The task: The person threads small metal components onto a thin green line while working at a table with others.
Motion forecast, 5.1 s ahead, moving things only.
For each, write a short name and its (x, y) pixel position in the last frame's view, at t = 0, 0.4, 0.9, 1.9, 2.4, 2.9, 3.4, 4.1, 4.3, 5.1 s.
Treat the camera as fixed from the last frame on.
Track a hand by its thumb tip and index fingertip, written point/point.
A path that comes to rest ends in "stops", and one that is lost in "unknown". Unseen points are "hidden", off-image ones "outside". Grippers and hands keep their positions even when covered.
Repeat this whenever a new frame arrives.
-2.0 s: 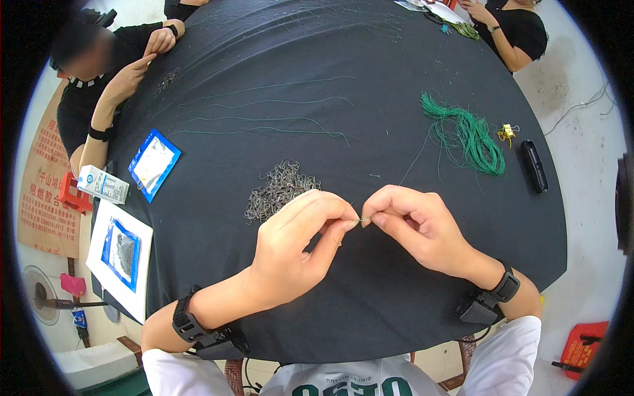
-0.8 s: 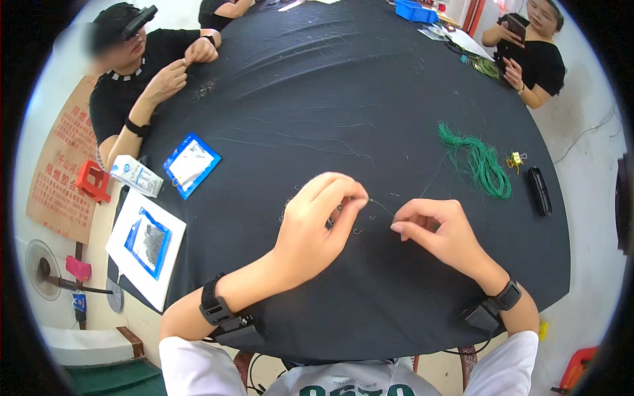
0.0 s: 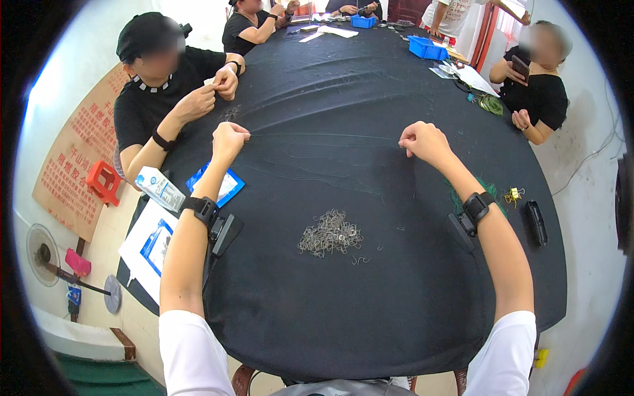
thin green line with hook: (332, 136) (324, 143) (326, 143) (332, 148) stops
thin green line: hidden hidden hidden hidden (443, 238) (388, 306) (389, 336) stops
left hand: (247, 136)/(245, 134) (247, 137)/(245, 138) (255, 147)/(253, 144) (329, 230)/(328, 226) (391, 297)/(419, 256) (361, 329)/(381, 316) (352, 241)/(351, 234) (368, 261)/(367, 255) (368, 263)/(368, 256) (383, 274)/(386, 265)
right hand: (402, 143)/(404, 145) (422, 153)/(424, 152) (437, 233)/(439, 232) (457, 227)/(458, 224) (404, 279)/(400, 275) (428, 232)/(426, 234) (416, 229)/(415, 232) (412, 237)/(413, 238) (406, 247)/(410, 245) (394, 270)/(398, 265)

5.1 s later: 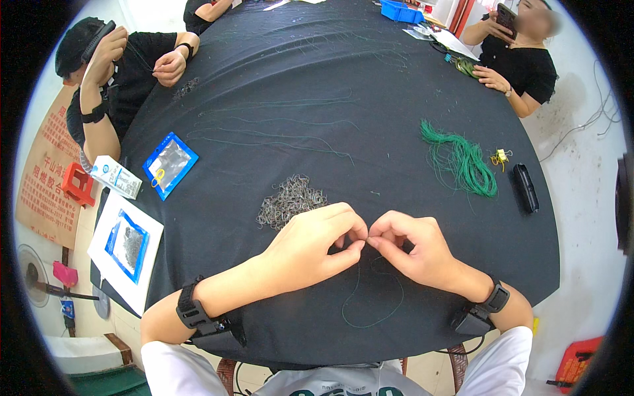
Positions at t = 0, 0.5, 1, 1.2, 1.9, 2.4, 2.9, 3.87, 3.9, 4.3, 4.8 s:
small metal hook: (367, 240) (369, 236) (366, 232) (366, 233) (367, 239) (367, 240) (366, 242) (354, 219) (352, 216) (350, 213) (355, 219)
left hand: (358, 249)/(360, 238) (359, 238)/(361, 229) (354, 239)/(360, 228) (354, 238)/(360, 229) (356, 242)/(360, 232) (359, 245)/(361, 235) (358, 245)/(362, 237) (345, 224)/(347, 220) (344, 218)/(345, 216) (344, 213)/(349, 212) (348, 218)/(353, 220)
right hand: (370, 244)/(374, 238) (373, 236)/(373, 237) (381, 231)/(383, 229) (378, 233)/(379, 232) (374, 238)/(369, 240) (375, 239)/(370, 238) (373, 240)/(369, 241) (389, 222)/(387, 208) (394, 217)/(392, 203) (369, 274)/(367, 264) (370, 273)/(368, 263)

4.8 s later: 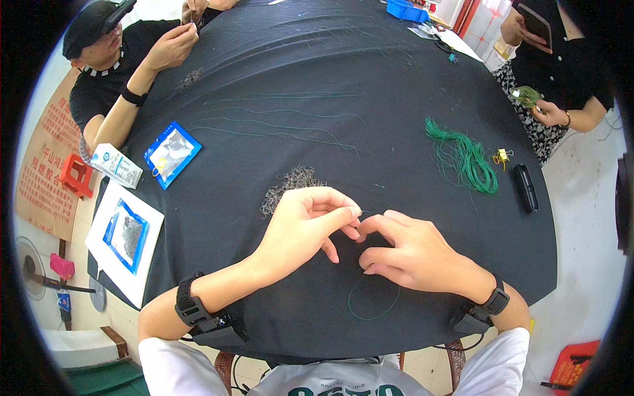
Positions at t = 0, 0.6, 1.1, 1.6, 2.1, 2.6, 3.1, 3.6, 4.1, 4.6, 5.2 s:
thin green line: (374, 318) (379, 262) (364, 248) (365, 260) (364, 265) (365, 263) (365, 264) (375, 242) (384, 241) (387, 265) (380, 279)
small metal hook: (362, 211) (366, 221) (371, 230) (375, 233) (374, 234) (375, 234) (377, 235) (377, 223) (378, 224) (379, 230) (375, 221)
left hand: (355, 210)/(359, 212) (367, 226)/(372, 231) (363, 226)/(367, 228) (366, 230)/(370, 232) (366, 229)/(370, 233) (366, 232)/(370, 234) (367, 234)/(373, 238) (363, 228)/(365, 220) (362, 232)/(365, 221) (365, 237)/(368, 228) (360, 225)/(368, 217)
right hand: (374, 266)/(373, 256) (388, 244)/(387, 233) (391, 238)/(387, 226) (391, 240)/(389, 230) (389, 240)/(389, 232) (389, 238)/(391, 230) (390, 240)/(390, 232) (401, 220)/(393, 209) (401, 221)/(394, 216) (406, 217)/(403, 215) (388, 234)/(382, 227)

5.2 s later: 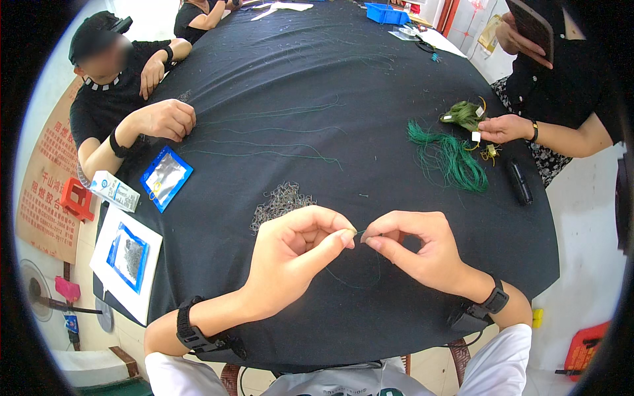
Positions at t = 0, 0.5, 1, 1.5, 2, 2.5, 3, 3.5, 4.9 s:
thin green line: (367, 287) (364, 268) (371, 276) (364, 276) (361, 266) (370, 256) (379, 261) (361, 254) (366, 255)
small metal hook: (357, 232) (357, 235) (364, 244) (358, 239) (357, 237) hidden hidden hidden (363, 251)
left hand: (341, 237)/(349, 228) (344, 238)/(346, 231) (351, 251)/(351, 243) (345, 241)/(345, 236) (343, 244)/(345, 233) (348, 254)/(354, 242) (351, 265)/(359, 254) (345, 249)/(350, 241) (346, 251)/(352, 244)
right hand: (372, 242)/(366, 237) (368, 250)/(365, 240) (372, 235)/(366, 230) (367, 254)/(361, 248) (369, 259)/(365, 247) (382, 243)/(380, 233) (373, 242)/(368, 237) (368, 259)/(360, 251) (371, 245)/(366, 239)

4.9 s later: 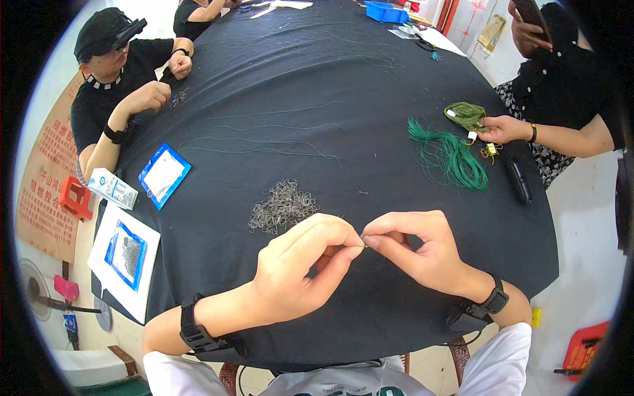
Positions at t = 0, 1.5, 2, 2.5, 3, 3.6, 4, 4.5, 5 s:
thin green line: (367, 250) (388, 297) (372, 279) (376, 276) (387, 292) (387, 282) (383, 263) (381, 257) (388, 266)
left hand: (346, 247)/(352, 239) (361, 296)/(371, 293) (356, 278)/(363, 276) (355, 270)/(366, 263) (366, 285)/(375, 284) (361, 285)/(374, 275) (357, 264)/(364, 260) (357, 261)/(363, 257) (361, 272)/(372, 261)
right hand: (371, 240)/(366, 235) (381, 277)/(378, 271) (372, 295)/(372, 288) (375, 299)/(374, 290) (390, 267)/(389, 261) (396, 270)/(396, 263) (386, 283)/(386, 279) (378, 276)/(374, 267) (394, 249)/(391, 242)

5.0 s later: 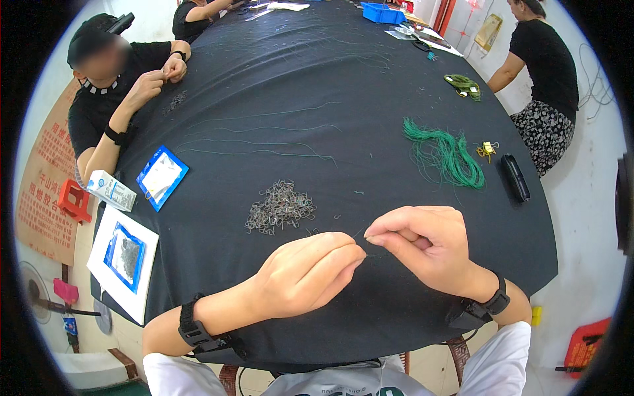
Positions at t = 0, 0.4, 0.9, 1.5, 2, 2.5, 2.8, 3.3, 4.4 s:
thin green line: (373, 254) (375, 257) (357, 245) (360, 238) (355, 234) (360, 228) (366, 245) (365, 236) (354, 221)
left hand: (348, 264)/(356, 249) (342, 259)/(349, 245) (338, 251)/(345, 238) (340, 246)/(343, 231) (338, 248)/(341, 233) (336, 233)/(340, 226) (340, 255)/(346, 240) (342, 247)/(352, 234) (331, 236)/(332, 225)
right hand: (378, 236)/(374, 228) (363, 238)/(358, 231) (358, 249)/(353, 250) (376, 233)/(368, 222) (360, 236)/(354, 234) (361, 258)/(352, 252) (372, 228)/(369, 216) (374, 218)/(369, 211) (354, 253)/(346, 249)

